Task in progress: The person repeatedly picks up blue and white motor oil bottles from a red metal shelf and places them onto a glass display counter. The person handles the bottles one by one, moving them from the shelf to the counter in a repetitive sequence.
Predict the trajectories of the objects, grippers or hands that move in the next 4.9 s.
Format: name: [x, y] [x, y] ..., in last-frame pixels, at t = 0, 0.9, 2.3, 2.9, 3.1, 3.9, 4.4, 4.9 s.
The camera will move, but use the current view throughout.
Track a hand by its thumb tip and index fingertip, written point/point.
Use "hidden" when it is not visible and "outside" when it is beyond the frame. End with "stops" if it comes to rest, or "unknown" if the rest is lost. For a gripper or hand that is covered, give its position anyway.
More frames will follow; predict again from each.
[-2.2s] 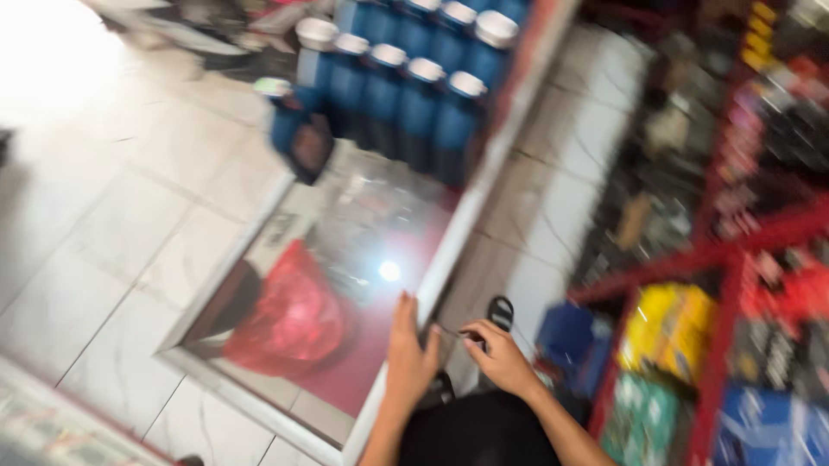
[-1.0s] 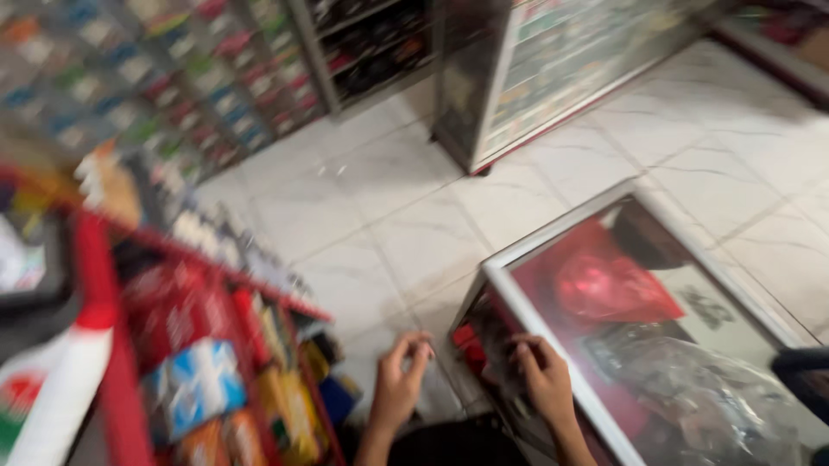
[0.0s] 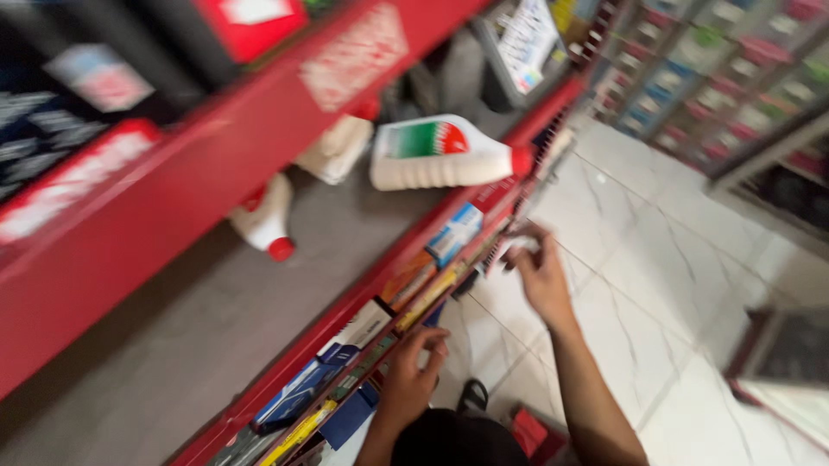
white coolant bottle with red cap: [440, 153] [537, 262] outside outside outside outside stops
left hand: [443, 347]/[446, 335] [460, 331]/[464, 318] outside outside outside outside outside [669, 464]/[686, 430]
right hand: [520, 245]/[525, 227] [631, 250]/[615, 247] outside outside outside outside outside outside

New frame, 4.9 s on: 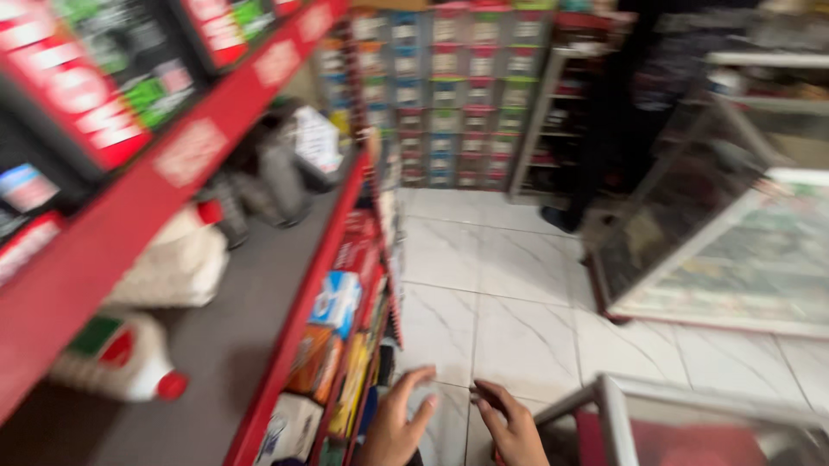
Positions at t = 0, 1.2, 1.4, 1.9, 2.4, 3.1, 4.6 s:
white coolant bottle with red cap: [166, 239] [113, 330] [266, 333] [531, 395] outside outside outside
left hand: [432, 398]/[428, 370] [165, 442]/[73, 435] [276, 388]/[215, 367] [544, 421]/[534, 391] outside outside outside
right hand: [480, 404]/[477, 383] [179, 282]/[162, 294] [344, 289]/[326, 295] [584, 398]/[585, 364] outside outside outside

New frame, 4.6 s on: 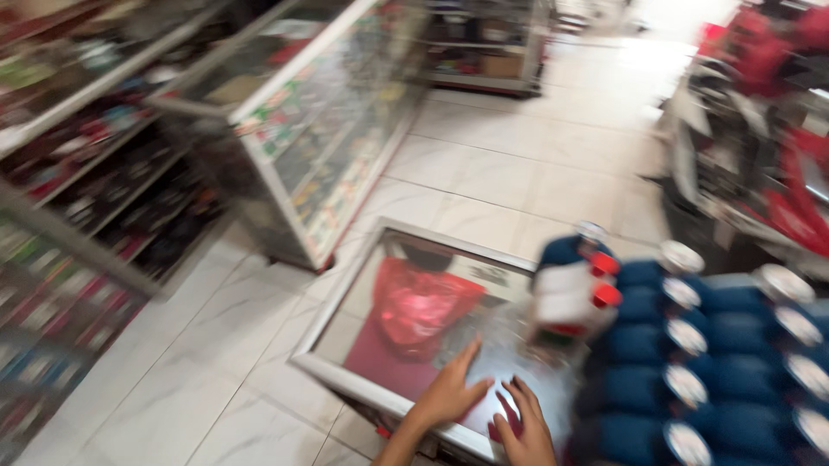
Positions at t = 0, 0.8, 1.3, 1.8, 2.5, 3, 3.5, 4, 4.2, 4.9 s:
white coolant bottle with red cap: hidden hidden hidden hidden hidden outside [166, 439] [389, 326] [407, 293] [451, 266]
left hand: [490, 384]/[476, 342] outside outside unknown
right hand: [499, 414]/[504, 385] [365, 453]/[352, 442] outside unknown

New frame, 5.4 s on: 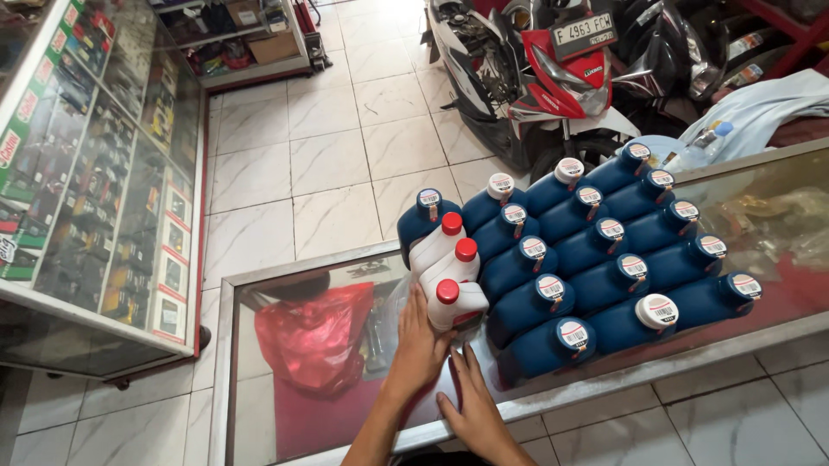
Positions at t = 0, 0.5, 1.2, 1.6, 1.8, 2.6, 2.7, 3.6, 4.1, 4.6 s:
white coolant bottle with red cap: [455, 306] [459, 306] [451, 337] [454, 343] [452, 321] [457, 293] [458, 297] hidden hidden hidden
left hand: [454, 332]/[415, 287] [466, 328]/[428, 290] [462, 349]/[427, 330] [461, 363]/[426, 323] [466, 347]/[416, 308] [468, 326]/[415, 289] [463, 341]/[415, 305] outside unknown
right hand: [438, 396]/[454, 347] [455, 387]/[459, 351] [455, 362]/[460, 323] [468, 409]/[482, 360] [462, 393]/[473, 344] [465, 374]/[467, 337] [465, 378]/[463, 345] outside unknown

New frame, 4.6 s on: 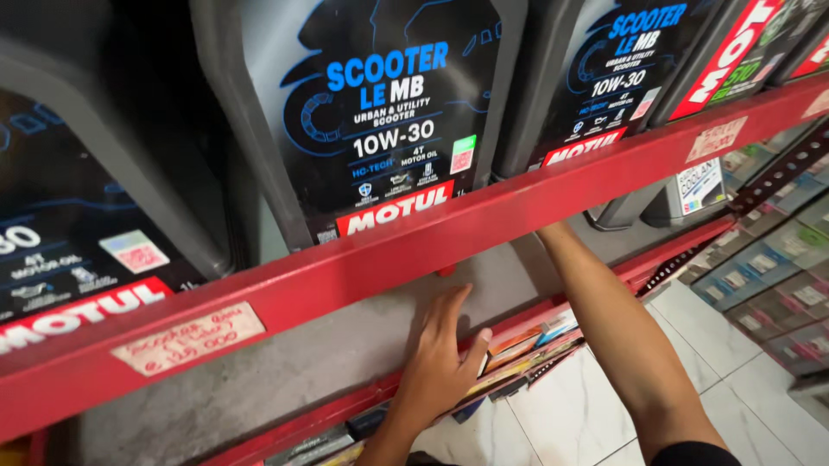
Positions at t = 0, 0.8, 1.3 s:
white coolant bottle with red cap: hidden [605, 449] outside
left hand: [484, 330]/[465, 283] outside/[596, 420] outside
right hand: [495, 188]/[500, 163] outside outside

